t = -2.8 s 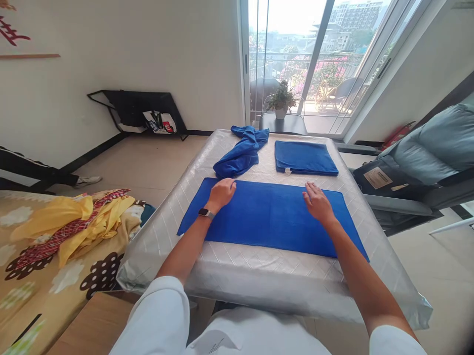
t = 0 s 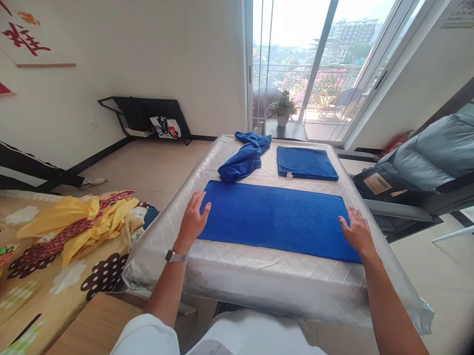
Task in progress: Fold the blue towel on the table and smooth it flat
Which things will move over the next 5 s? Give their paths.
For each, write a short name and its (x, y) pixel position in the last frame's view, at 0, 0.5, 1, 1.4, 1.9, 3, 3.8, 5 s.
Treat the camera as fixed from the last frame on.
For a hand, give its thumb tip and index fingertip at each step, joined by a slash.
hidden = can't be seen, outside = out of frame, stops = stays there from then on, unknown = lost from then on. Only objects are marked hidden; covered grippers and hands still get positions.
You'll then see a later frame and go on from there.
right hand: (340, 216)/(346, 207) (352, 239)/(352, 231) (335, 236)/(332, 228) (285, 220)/(280, 212) (269, 197)/(273, 189) (335, 202)/(342, 198) (275, 204)/(282, 195) (281, 228)/(284, 214)

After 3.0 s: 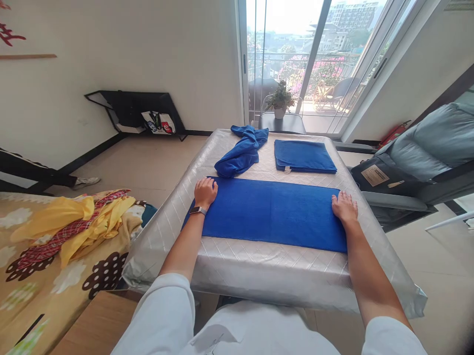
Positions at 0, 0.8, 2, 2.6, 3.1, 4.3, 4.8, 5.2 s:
left hand: (215, 184)/(214, 180) (266, 196)/(265, 188) (263, 226)/(260, 209) (194, 222)/(192, 209) (260, 233)/(267, 219) (250, 236)/(268, 226) unknown
right hand: (333, 196)/(340, 192) (274, 200)/(280, 190) (280, 223)/(283, 209) (342, 231)/(343, 218) (273, 239)/(264, 221) (335, 198)/(338, 192) (335, 192)/(338, 193) (336, 192)/(337, 193)

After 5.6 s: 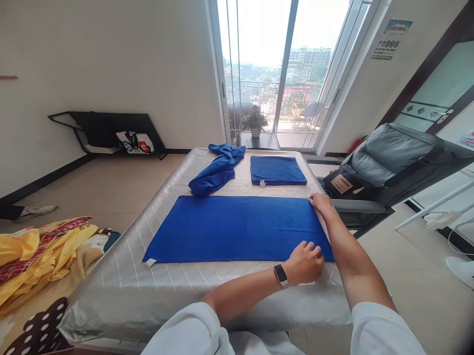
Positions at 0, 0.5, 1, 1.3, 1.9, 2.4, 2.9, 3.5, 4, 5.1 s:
blue towel with white tag: (244, 228) (244, 228) (245, 230) (244, 229) (224, 227) (212, 234) (213, 236) (216, 229) (230, 223) (249, 208)
left hand: (326, 269)/(322, 263) (327, 262)/(324, 264) (340, 266)/(345, 268) (316, 252)/(316, 251) (192, 251)/(192, 253) (144, 260)/(146, 263) (148, 257)/(150, 255) (148, 249)/(158, 234) (142, 220)/(147, 232) (181, 192)/(176, 185)
right hand: (310, 200)/(309, 200) (308, 200)/(309, 200) (311, 200)/(310, 200) (313, 191)/(311, 193) (223, 184)/(221, 183) (182, 195)/(181, 196) (185, 195)/(185, 194) (236, 178)/(238, 178) (294, 165)/(293, 164) (314, 174)/(313, 171)

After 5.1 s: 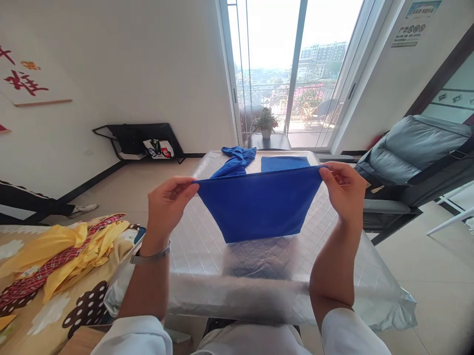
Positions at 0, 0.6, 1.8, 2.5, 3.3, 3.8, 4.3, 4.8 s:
blue towel with white tag: (259, 204) (283, 214) (252, 222) (251, 220) (254, 242) (264, 191) (259, 217) (259, 218)
left hand: (199, 187)/(195, 181) (237, 203)/(232, 202) (210, 238)/(212, 238) (210, 236)/(211, 234) (187, 219)/(186, 214) (205, 161)/(204, 160) (222, 238)/(221, 239) (217, 241)/(218, 242)
right hand: (321, 168)/(320, 166) (356, 154)/(354, 154) (294, 255)/(289, 255) (292, 254)/(286, 252) (332, 240)/(329, 233) (321, 169)/(322, 163) (297, 246)/(296, 246) (297, 250)/(295, 250)

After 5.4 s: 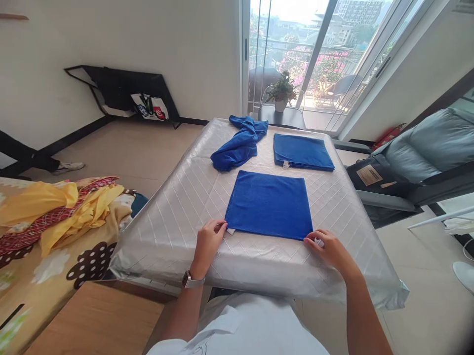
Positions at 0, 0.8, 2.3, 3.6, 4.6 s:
left hand: (226, 224)/(228, 224) (243, 218)/(246, 216) (242, 212)/(231, 198) (247, 197)/(238, 185) (246, 197)/(236, 186)
right hand: (306, 237)/(306, 241) (292, 218)/(298, 207) (292, 196)/(299, 188) (294, 196)/(299, 188) (293, 187)/(299, 180)

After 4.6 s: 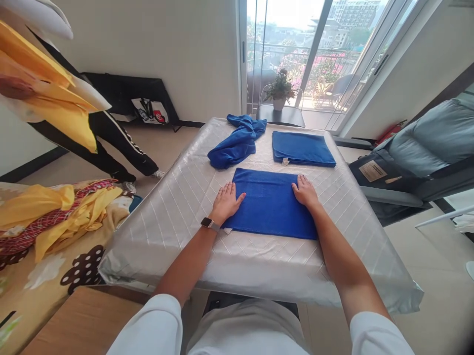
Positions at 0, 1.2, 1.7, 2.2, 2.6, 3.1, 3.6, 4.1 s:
left hand: (243, 195)/(233, 185) (280, 183)/(272, 175) (250, 176)/(242, 169) (248, 176)/(241, 168) (248, 176)/(242, 167) (247, 176)/(242, 169) (246, 175)/(240, 167) (298, 189)/(296, 180)

